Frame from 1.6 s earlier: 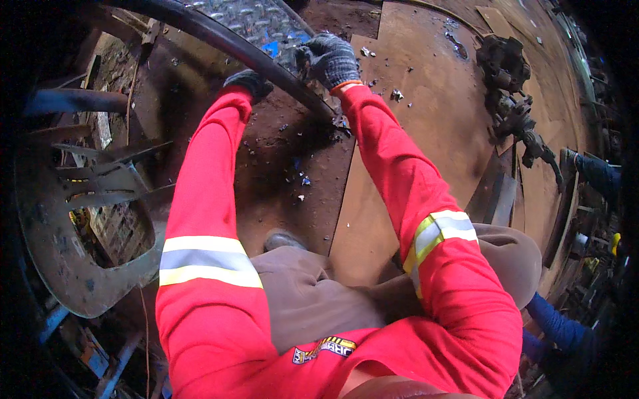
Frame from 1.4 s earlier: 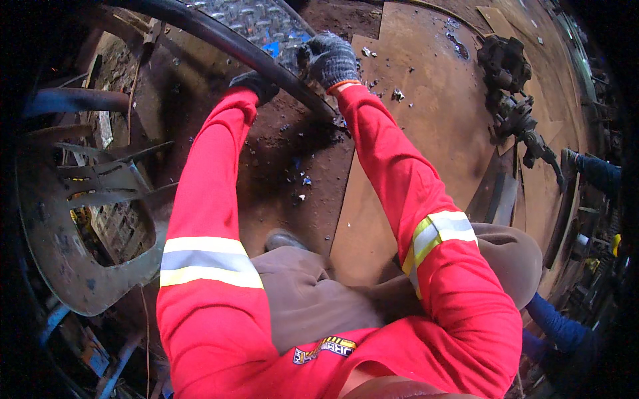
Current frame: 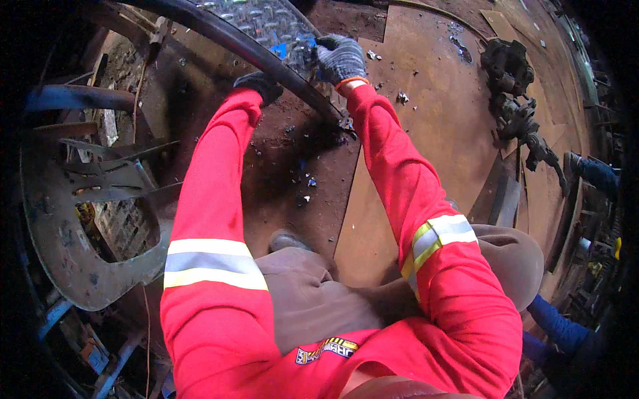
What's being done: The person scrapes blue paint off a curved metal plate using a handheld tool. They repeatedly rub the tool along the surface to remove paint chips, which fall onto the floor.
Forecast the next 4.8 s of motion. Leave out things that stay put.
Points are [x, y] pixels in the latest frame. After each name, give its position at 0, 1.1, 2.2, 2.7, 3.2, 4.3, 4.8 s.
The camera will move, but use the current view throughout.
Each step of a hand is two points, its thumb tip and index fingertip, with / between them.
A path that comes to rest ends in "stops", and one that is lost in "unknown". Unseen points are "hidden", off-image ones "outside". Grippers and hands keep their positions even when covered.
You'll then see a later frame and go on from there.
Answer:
small metal scraper blade: [313, 58] [308, 63] [313, 65] [299, 53] hidden [292, 55] hidden
grey knit work glove: [339, 59] [335, 54] [338, 63] [330, 50] [327, 52] [324, 56] [326, 44]
left hand: [283, 83]/[278, 72] [274, 92]/[270, 77] [277, 92]/[275, 78] [279, 92]/[275, 80] [286, 92]/[276, 85] [280, 87]/[276, 74] [286, 90]/[276, 83]
right hand: [316, 46]/[317, 40] [310, 45]/[317, 44] [314, 46]/[326, 49] [300, 35]/[305, 33] [303, 36]/[310, 32] [295, 42]/[301, 36] [298, 41]/[306, 37]

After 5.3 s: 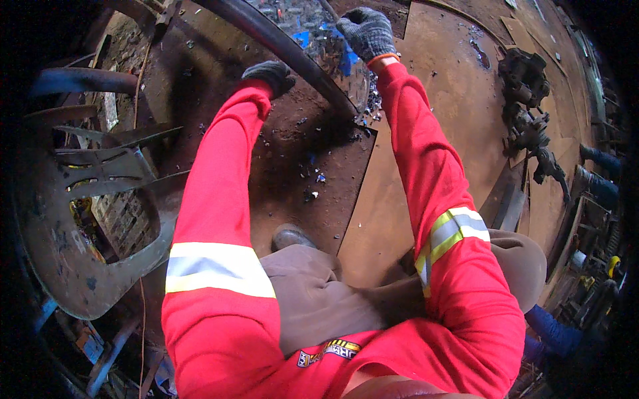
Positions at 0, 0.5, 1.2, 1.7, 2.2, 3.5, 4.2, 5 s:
small metal scraper blade: hidden hidden hidden hidden hidden hidden [364, 79] [355, 63]
grey knit work glove: [366, 34] [348, 35] [374, 80] [315, 153] [308, 148] [286, 164] [241, 141] [233, 132]
left hand: [292, 82]/[283, 74] [297, 81]/[288, 70] [313, 99]/[311, 103] [277, 142]/[273, 146] [244, 108]/[251, 117] [262, 94]/[255, 104] [238, 100]/[227, 100] [239, 91]/[227, 95]
right hand: [332, 24]/[339, 19] [317, 29]/[325, 23] [382, 50]/[364, 48] [317, 120]/[304, 115] [308, 123]/[298, 109] [288, 123]/[271, 105] [360, 79]/[362, 74] [357, 60]/[357, 57]

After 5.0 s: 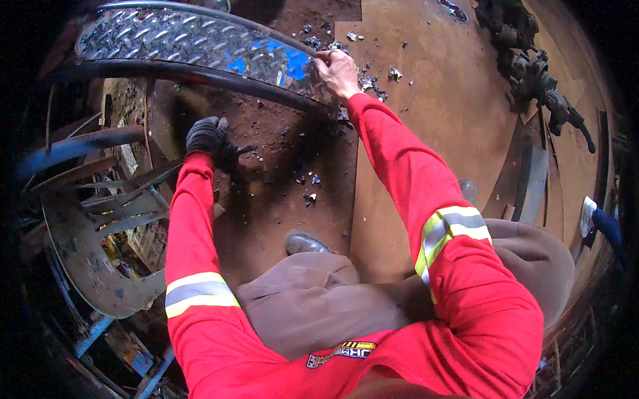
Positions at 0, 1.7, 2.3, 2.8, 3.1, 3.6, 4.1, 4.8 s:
grey knit work glove: [230, 156] [237, 154] [239, 154] [240, 155] [241, 154] [245, 158] [250, 161] [250, 163]
left hand: [224, 120]/[217, 125] [228, 128]/[220, 131] [232, 126]/[223, 131] [232, 126]/[225, 131] [233, 124]/[225, 129] [236, 126]/[228, 130] stops

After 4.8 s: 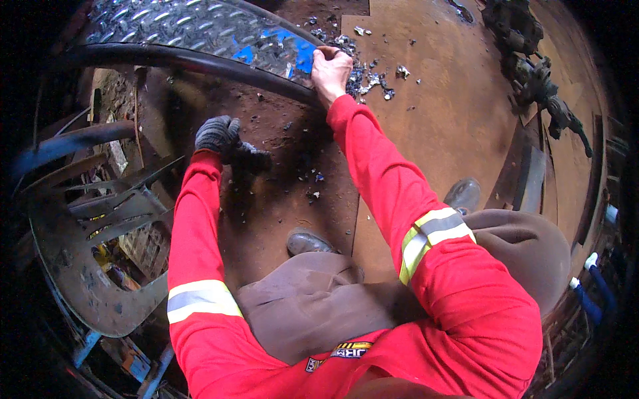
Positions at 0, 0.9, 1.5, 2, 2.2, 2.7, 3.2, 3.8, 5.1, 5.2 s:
small metal scraper blade: [323, 56] [322, 57] [324, 48] [319, 49] [325, 45] [326, 46] [319, 48] [312, 33] [324, 40] [329, 44]
right hand: [319, 52]/[318, 52] [321, 56]/[319, 53] [319, 49]/[325, 51] [315, 49]/[323, 52] [319, 47]/[322, 48] [321, 48]/[325, 46] [312, 50]/[327, 48] [305, 35]/[311, 41] [316, 44]/[322, 46] [322, 45]/[325, 45]

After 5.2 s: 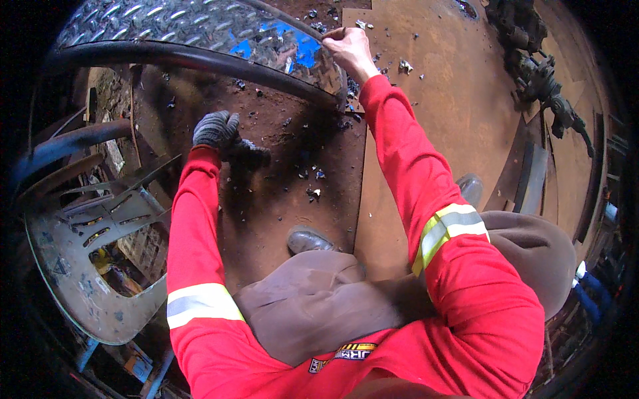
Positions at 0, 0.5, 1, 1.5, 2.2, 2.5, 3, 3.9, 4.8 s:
small metal scraper blade: [329, 38] [318, 39] [317, 36] [332, 42] [306, 50] [308, 48] [301, 42] [305, 49] [306, 45]
right hand: [321, 39]/[324, 39] [313, 42]/[324, 43] [306, 39]/[320, 46] [323, 44]/[329, 46] [302, 45]/[305, 45] [305, 45]/[306, 44] [293, 48]/[306, 48] [301, 46]/[304, 44] [301, 44]/[304, 42]

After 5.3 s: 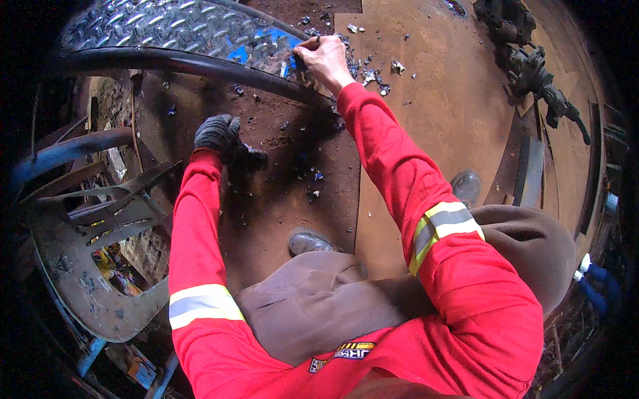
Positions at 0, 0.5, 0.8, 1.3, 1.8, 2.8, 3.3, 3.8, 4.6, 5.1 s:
small metal scraper blade: [303, 49] [302, 49] [301, 48] [299, 47] [301, 45] [298, 43] [293, 41] [297, 53] [289, 42] hidden
right hand: [296, 48]/[299, 46] [293, 50]/[298, 47] [293, 49]/[297, 46] [288, 50]/[294, 44] [289, 47]/[294, 44] [292, 48]/[294, 44] [281, 52]/[298, 44] [293, 54]/[292, 46] [286, 51]/[296, 44] [310, 28]/[322, 29]

